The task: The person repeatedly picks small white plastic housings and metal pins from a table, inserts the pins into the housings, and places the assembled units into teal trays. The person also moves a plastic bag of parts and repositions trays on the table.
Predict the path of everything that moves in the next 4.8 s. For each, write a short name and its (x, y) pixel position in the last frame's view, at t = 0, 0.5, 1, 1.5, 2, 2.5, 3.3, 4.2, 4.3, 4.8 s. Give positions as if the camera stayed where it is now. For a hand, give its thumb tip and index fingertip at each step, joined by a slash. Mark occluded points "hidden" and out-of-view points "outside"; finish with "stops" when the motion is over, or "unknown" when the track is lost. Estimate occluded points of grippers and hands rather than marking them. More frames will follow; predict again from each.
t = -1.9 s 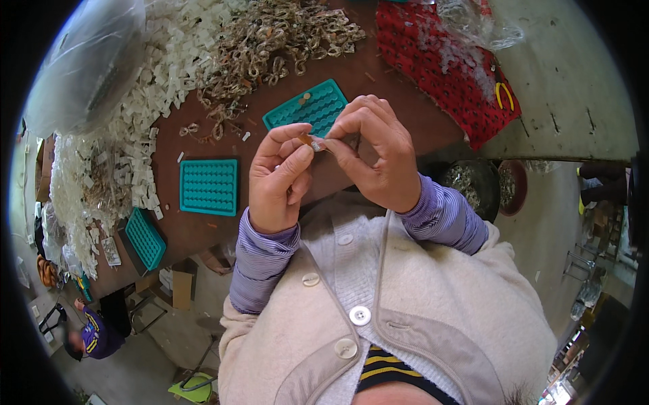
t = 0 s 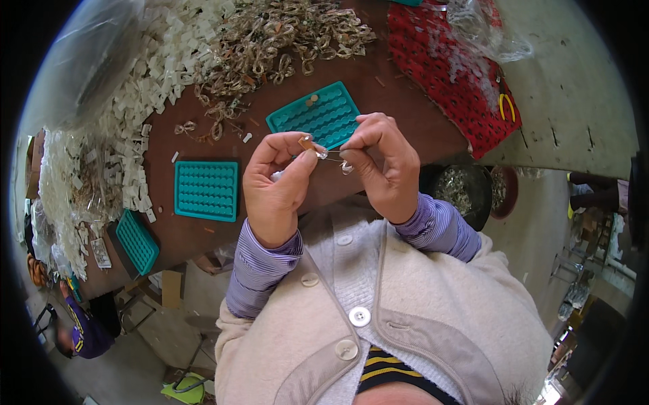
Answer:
coiled LED wire with small circuit board: (333, 159) (333, 158) (330, 158) (336, 156) (350, 144) (352, 134) (316, 141) (328, 144) (328, 145) (325, 149)
left hand: (307, 155)/(305, 137) (312, 154)/(313, 130) (303, 153)/(298, 134) (302, 145)/(309, 126) (346, 140)/(339, 109) (332, 130)/(333, 108) (301, 133)/(305, 120) (310, 141)/(317, 127) (309, 141)/(317, 129) (300, 135)/(309, 122)
right hand: (343, 149)/(351, 146) (340, 148)/(346, 146) (337, 149)/(341, 147) (338, 149)/(348, 143) (361, 129)/(364, 123) (370, 120)/(360, 119) (327, 129)/(326, 128) (334, 129)/(338, 127) (333, 129)/(337, 128) (334, 136)/(337, 131)

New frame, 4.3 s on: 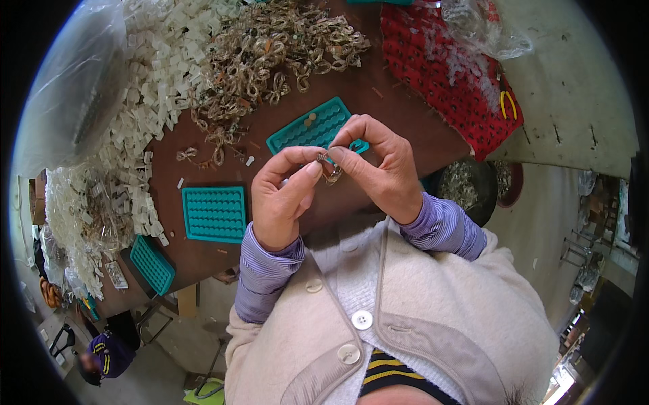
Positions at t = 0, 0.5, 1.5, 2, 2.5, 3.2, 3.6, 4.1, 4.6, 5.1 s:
coiled LED wire with small circuit board: (330, 168) (327, 173) (351, 180) (348, 179) (316, 177) (298, 172) (282, 190) (298, 197) (281, 214) (303, 186)
small white plastic housing: hidden hidden hidden hidden hidden (154, 246) (144, 198) (253, 182) (266, 204) (281, 184)
left hand: (311, 165)/(318, 151) (301, 161)/(310, 146) (296, 164)/(293, 154) (315, 180)/(306, 171) (311, 181)/(304, 171) (198, 200)/(187, 192) (164, 201)/(153, 202) (261, 190)/(259, 178) (278, 215)/(264, 208) (284, 187)/(287, 180)
right hand: (334, 153)/(337, 152) (335, 159)/(338, 155) (352, 170)/(349, 165) (336, 186)/(339, 169) (332, 182)/(331, 175) (310, 178)/(305, 175) (292, 196)/(289, 195) (295, 191)/(296, 190) (295, 219)/(298, 218) (322, 188)/(326, 186)

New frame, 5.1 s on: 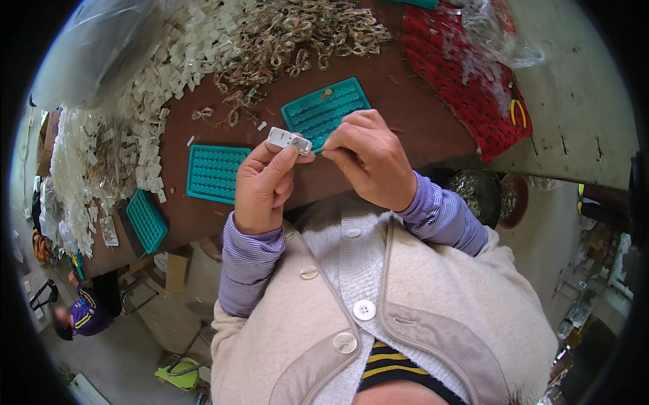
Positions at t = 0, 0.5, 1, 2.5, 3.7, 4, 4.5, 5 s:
coiled LED wire with small circuit board: (310, 150) (332, 151) (317, 145) (282, 165) (199, 226) (199, 225) (232, 219) (320, 196)
small white plastic housing: (289, 141) (292, 111) (282, 111) (248, 126) (159, 231) (162, 224) (194, 202) (309, 168)
teal plastic tray: (326, 113) (326, 113) (326, 113) (321, 118) (145, 221) stops
left hand: (292, 149)/(296, 144) (292, 126)/(299, 119) (274, 125)/(287, 115) (245, 144)/(256, 131) (168, 241)/(167, 229) (170, 233)/(169, 222) (221, 211)/(219, 193) (306, 182)/(314, 168)
right hand: (328, 154)/(333, 151) (337, 104)/(337, 99) (332, 98)/(331, 94) (345, 142)/(320, 84) (189, 191)/(184, 189) (173, 203)/(168, 201) (213, 209)/(205, 203) (327, 151)/(314, 145)

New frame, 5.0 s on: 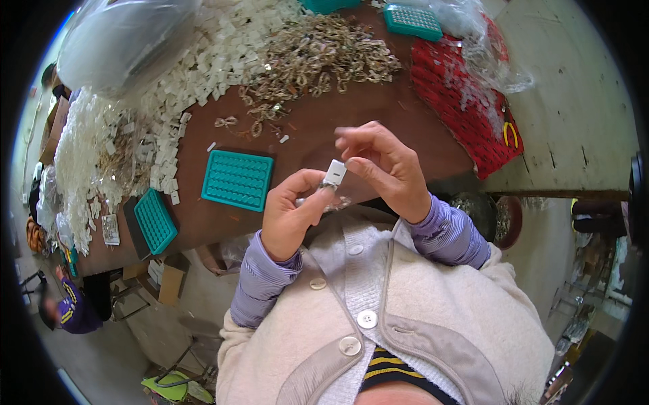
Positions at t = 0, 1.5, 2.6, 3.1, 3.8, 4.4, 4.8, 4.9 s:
coiled LED wire with small circuit board: (338, 204) (386, 131) (445, 125) (471, 103) hidden hidden hidden hidden
small white plastic housing: (333, 176) (367, 109) (444, 103) (462, 89) (416, 113) hidden hidden hidden
left hand: (326, 190)/(333, 178) (354, 108)/(366, 101) (439, 100)/(442, 96) (450, 85)/(455, 86) (416, 120)/(413, 121) (90, 131)/(87, 145) (90, 139)/(99, 150) (100, 135)/(110, 147)
right hand: (349, 161)/(339, 155) (462, 112)/(466, 110) (467, 106)/(474, 99) (480, 89)/(484, 88) (422, 119)/(433, 117) (170, 102)/(182, 102) (129, 137)/(145, 145) (128, 137)/(140, 146)

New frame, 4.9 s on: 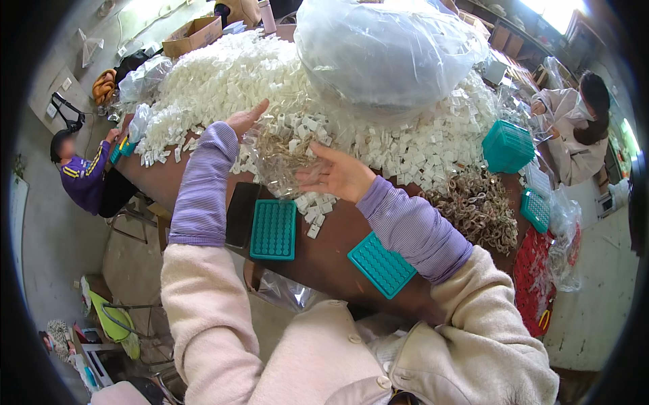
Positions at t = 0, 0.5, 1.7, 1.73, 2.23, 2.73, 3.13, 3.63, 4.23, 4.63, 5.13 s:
clear plastic bag of assembled parts: (287, 149) (288, 154) (406, 198) (409, 198) (419, 192) (435, 186) (564, 250) (530, 388) (458, 380) (443, 361) (458, 368)
left hand: (266, 101)/(257, 117) (262, 93)/(262, 94) (363, 132)/(365, 129) (354, 126)/(355, 122) (306, 144)/(298, 109) (394, 118)/(400, 132) (614, 166)/(600, 170) (590, 309)/(590, 301) (512, 314)/(509, 309) (504, 304)/(502, 301) (490, 328)/(493, 324)
right hand: (314, 144)/(306, 156) (313, 136)/(306, 142) (456, 167)/(453, 168) (463, 162)/(460, 161) (491, 163)/(479, 157) (511, 160)/(499, 153) (576, 229)/(631, 187) (550, 389)/(553, 381) (476, 395)/(471, 395) (459, 354)/(465, 352) (468, 358)/(468, 357)

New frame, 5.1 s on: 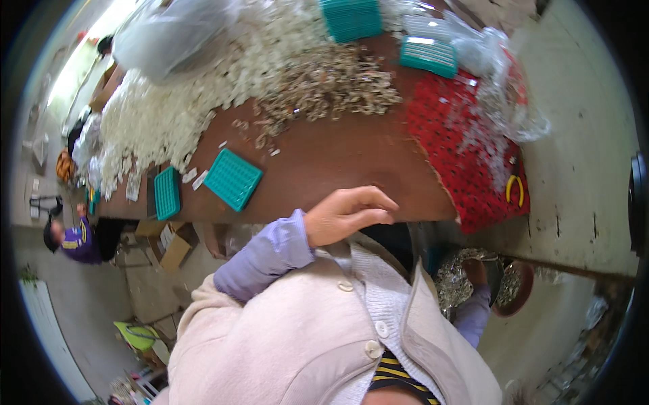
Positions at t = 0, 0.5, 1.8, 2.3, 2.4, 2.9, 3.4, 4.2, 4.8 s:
teal plastic tray: (166, 193) (166, 193) (166, 193) (166, 193) (166, 193) (166, 193) (166, 193) (179, 189) (170, 188)
teal plastic tray: (232, 179) (235, 177) (248, 173) (244, 180) (246, 180) (243, 182) (248, 189) (286, 161) (292, 159)
left hand: (384, 214)/(396, 209) (253, 191)/(226, 167) (243, 180)/(221, 160) (223, 183)/(227, 175) (224, 180)/(229, 173) (223, 186)/(224, 171) (237, 197)/(231, 179) (165, 194)/(157, 187) (177, 193)/(157, 186)
right hand: (461, 266)/(462, 264) (349, 240)/(341, 238) (268, 192)/(267, 159) (260, 196)/(255, 170) (260, 195)/(254, 169) (262, 199)/(251, 176) (242, 187)/(250, 184) (290, 176)/(295, 158) (436, 83)/(446, 78)

